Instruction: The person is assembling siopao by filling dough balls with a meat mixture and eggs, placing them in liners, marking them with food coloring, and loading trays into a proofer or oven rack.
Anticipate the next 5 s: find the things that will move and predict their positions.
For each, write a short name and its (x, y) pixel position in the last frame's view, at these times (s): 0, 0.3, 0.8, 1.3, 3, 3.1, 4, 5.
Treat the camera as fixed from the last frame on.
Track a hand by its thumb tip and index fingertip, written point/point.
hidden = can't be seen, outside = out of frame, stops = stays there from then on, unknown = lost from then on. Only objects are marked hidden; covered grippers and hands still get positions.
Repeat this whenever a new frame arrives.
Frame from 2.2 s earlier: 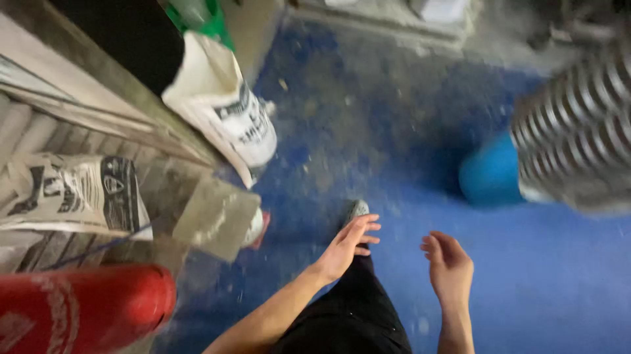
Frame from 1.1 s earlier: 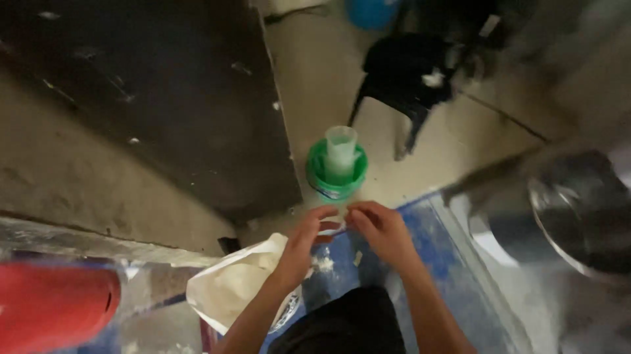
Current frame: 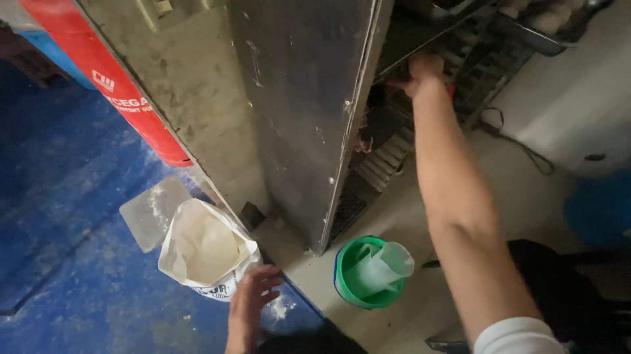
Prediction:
steel bowl with whole eggs: (424, 29) (394, 34) (329, 157) (186, 345) outside outside hidden hidden
left hand: (247, 277)/(269, 269) (246, 288)/(270, 279) (211, 329)/(242, 304) outside unknown
right hand: (416, 50)/(416, 45) (432, 46)/(442, 37) (424, 187)/(424, 188) outside/(264, 352) outside outside unknown

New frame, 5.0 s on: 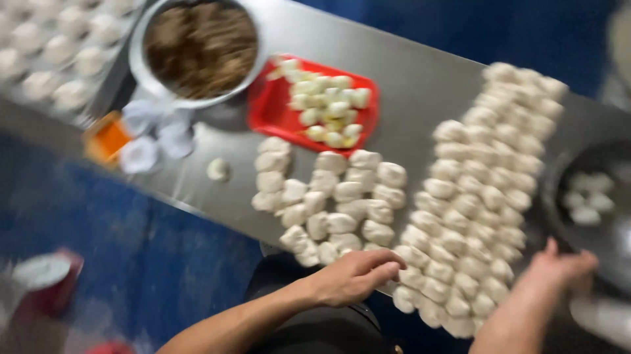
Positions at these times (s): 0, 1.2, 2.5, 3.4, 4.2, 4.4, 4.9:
toothpick for food coloring: hidden hidden (175, 153) (118, 115) (130, 38) (129, 38) (156, 145)
left hand: (391, 264)/(400, 265) outside/(37, 188) (34, 85)/(56, 99) (62, 94)/(77, 95) (74, 108)/(76, 89) (75, 109)/(78, 91) (78, 106)/(85, 92)
right hand: (508, 191)/(521, 195) (121, 148)/(127, 150) (173, 153)/(177, 155) (121, 115)/(123, 115) (131, 40)/(132, 39) (131, 41)/(132, 40) (158, 145)/(159, 145)

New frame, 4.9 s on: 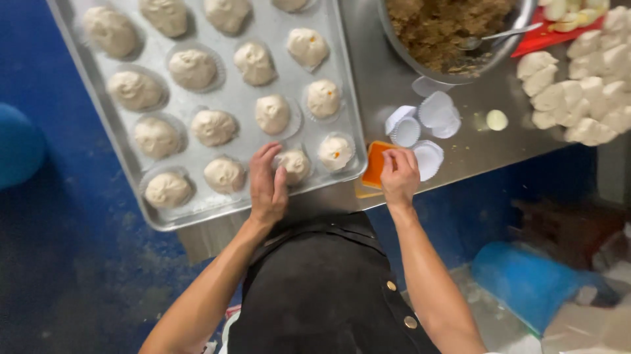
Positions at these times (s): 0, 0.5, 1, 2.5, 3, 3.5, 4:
toothpick for food coloring: (382, 154) (292, 158) (258, 92) outside outside (321, 21) (370, 123)
left hand: (282, 169)/(277, 148) (266, 165)/(256, 139) (258, 179)/(254, 157) (273, 166)/(260, 140) (278, 173)/(264, 149) (283, 181)/(271, 160) (265, 151)/(256, 124)
right hand: (387, 153)/(388, 152) (298, 159)/(300, 156) (260, 87)/(263, 85) outside outside outside (376, 119)/(379, 118)

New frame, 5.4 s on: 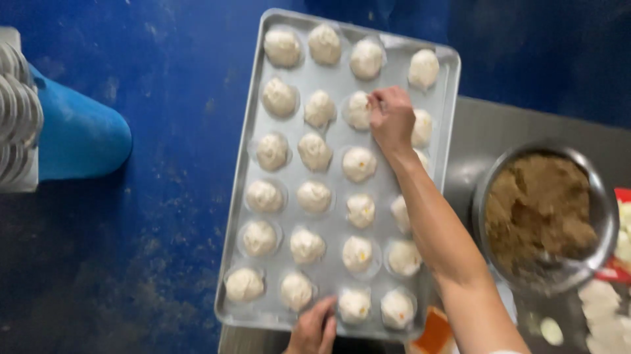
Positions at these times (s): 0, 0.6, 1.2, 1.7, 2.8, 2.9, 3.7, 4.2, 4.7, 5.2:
toothpick for food coloring: (368, 103) (441, 168) (365, 232) (305, 284) (458, 303) (446, 318) (309, 147) (360, 205) (403, 255) (440, 297)
left hand: (332, 319)/(332, 299) (328, 313)/(332, 302) (317, 294)/(324, 285) (283, 279)/(285, 259) (277, 294)/(282, 269) (279, 293)/(283, 269) (289, 296)/(289, 279) (288, 291)/(287, 275) (282, 296)/(282, 279) (284, 296)/(286, 277)
right hand: (377, 93)/(378, 93) (455, 167)/(457, 172) (450, 304)/(451, 305) (310, 282)/(313, 280) (461, 301)/(464, 305) (451, 315)/(454, 318) (314, 148)/(318, 147) (317, 42)/(320, 44) (402, 112)/(406, 114) (446, 300)/(448, 301)

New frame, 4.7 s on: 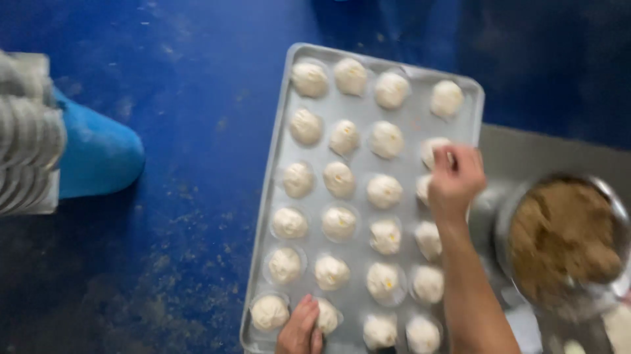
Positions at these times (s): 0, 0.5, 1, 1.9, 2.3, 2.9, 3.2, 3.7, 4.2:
toothpick for food coloring: (433, 280) (468, 319) (428, 300) (461, 294) (476, 291) (487, 327) (360, 210) (312, 115) hidden
left hand: (315, 325)/(315, 308) (325, 329)/(327, 310) (302, 309)/(294, 286) (303, 308)/(290, 287) (295, 312)/(283, 290) (308, 313)/(296, 292) (312, 313)/(298, 293) (304, 306)/(288, 286) (300, 304)/(285, 286)
right hand: (439, 147)/(443, 150) (474, 322)/(476, 323) (438, 309)/(438, 305) (316, 205)/(321, 207) (484, 296)/(485, 297) (493, 316)/(495, 318) (369, 212)/(371, 210) (315, 111)/(319, 112) (363, 75)/(366, 79)

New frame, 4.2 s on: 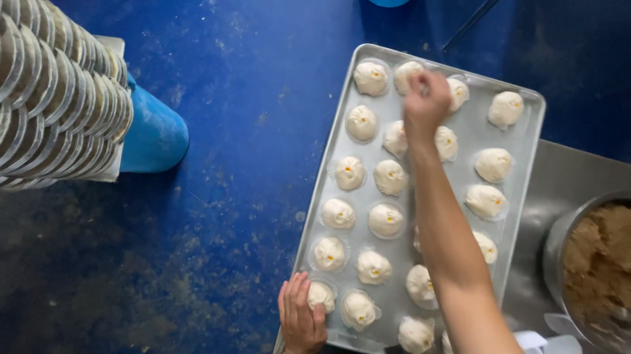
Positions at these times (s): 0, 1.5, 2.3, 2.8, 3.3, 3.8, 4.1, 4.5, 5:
metal tray of siopao buns: (416, 205) (397, 170) (410, 184) (501, 203) outside outside outside outside outside
left hand: (317, 303)/(306, 281) (287, 186)/(276, 196) (292, 145)/(289, 168) (371, 105)/(332, 124) outside/(570, 200) outside outside outside outside
right hand: (412, 83)/(414, 88) (457, 293)/(463, 293) (473, 290)/(466, 298) outside outside outside outside outside outside

